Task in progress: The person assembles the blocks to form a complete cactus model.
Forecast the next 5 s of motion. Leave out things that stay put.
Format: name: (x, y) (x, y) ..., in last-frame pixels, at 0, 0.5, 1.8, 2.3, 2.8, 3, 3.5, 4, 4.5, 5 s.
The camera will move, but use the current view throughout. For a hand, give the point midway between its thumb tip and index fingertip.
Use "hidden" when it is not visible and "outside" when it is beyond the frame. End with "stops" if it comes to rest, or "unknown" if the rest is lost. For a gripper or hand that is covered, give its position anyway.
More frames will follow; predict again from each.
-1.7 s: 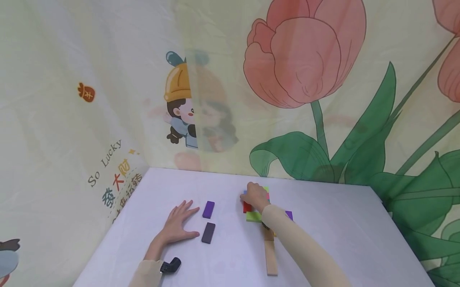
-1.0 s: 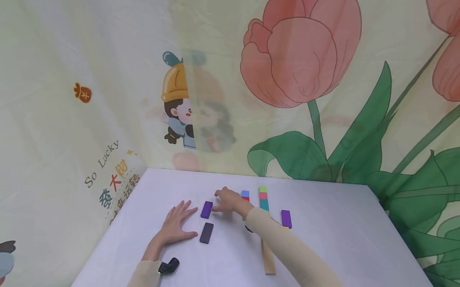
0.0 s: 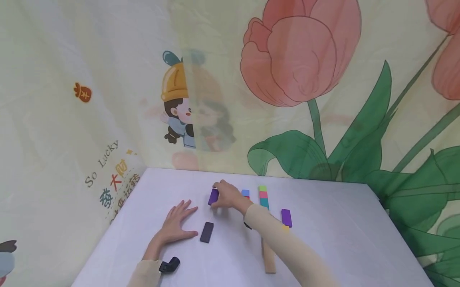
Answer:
dark purple rectangular block: (213, 196) (257, 182) (286, 202) stops
right hand: (212, 198) (255, 183) (283, 200) (283, 199) (251, 206) (244, 210) (239, 196) (240, 194) (270, 201) (282, 207)

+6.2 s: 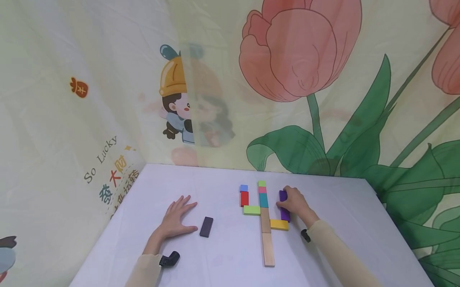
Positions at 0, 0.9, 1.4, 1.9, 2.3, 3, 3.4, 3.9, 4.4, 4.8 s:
dark brown rectangular block: (206, 226) (206, 226) (205, 227) (205, 228) (206, 228) (222, 205) (252, 192) (250, 211) (231, 229) (230, 231)
right hand: (280, 198) (220, 221) (205, 229) (203, 229) (204, 230) (220, 207) (248, 193) (247, 214) (229, 232) (226, 233)

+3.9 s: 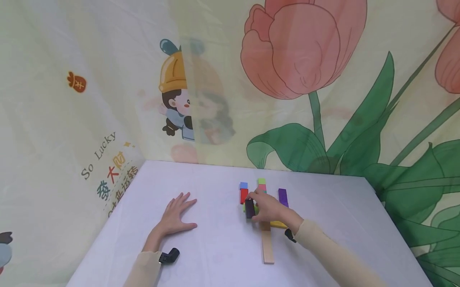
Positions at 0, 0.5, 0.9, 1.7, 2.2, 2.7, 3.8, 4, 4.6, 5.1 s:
dark brown rectangular block: (249, 209) (231, 227) stops
right hand: (247, 212) (229, 230) (225, 230) (278, 204) (277, 225) (276, 229) (278, 195) (279, 197) (278, 199) (261, 199)

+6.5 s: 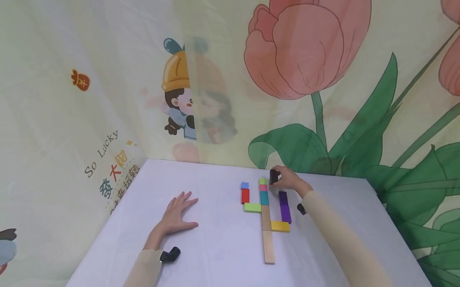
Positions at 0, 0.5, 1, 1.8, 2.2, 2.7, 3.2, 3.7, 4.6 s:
dark brown rectangular block: (274, 176) (281, 181) (277, 181) (231, 190) (222, 203) stops
small light blue cube: (244, 185) (244, 185) (244, 185) (244, 185) (244, 185) (243, 184) (241, 184) (256, 169) (281, 185)
right hand: (270, 179) (279, 182) (277, 181) (230, 190) (221, 190) (242, 187) (241, 185) (252, 175) (281, 184)

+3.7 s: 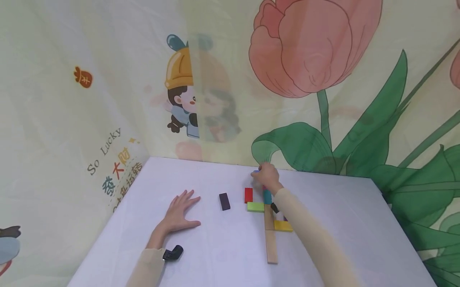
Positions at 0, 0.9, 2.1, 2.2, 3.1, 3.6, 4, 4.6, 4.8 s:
dark brown rectangular block: (224, 201) (224, 201) (224, 201) (224, 201) (224, 202) (222, 202) (231, 181) (247, 174) (247, 178)
small light blue cube: (259, 168) (284, 185) stops
right hand: (256, 174) (284, 183) (284, 188) (284, 188) (222, 204) (218, 204) (226, 184) (242, 178) (242, 181)

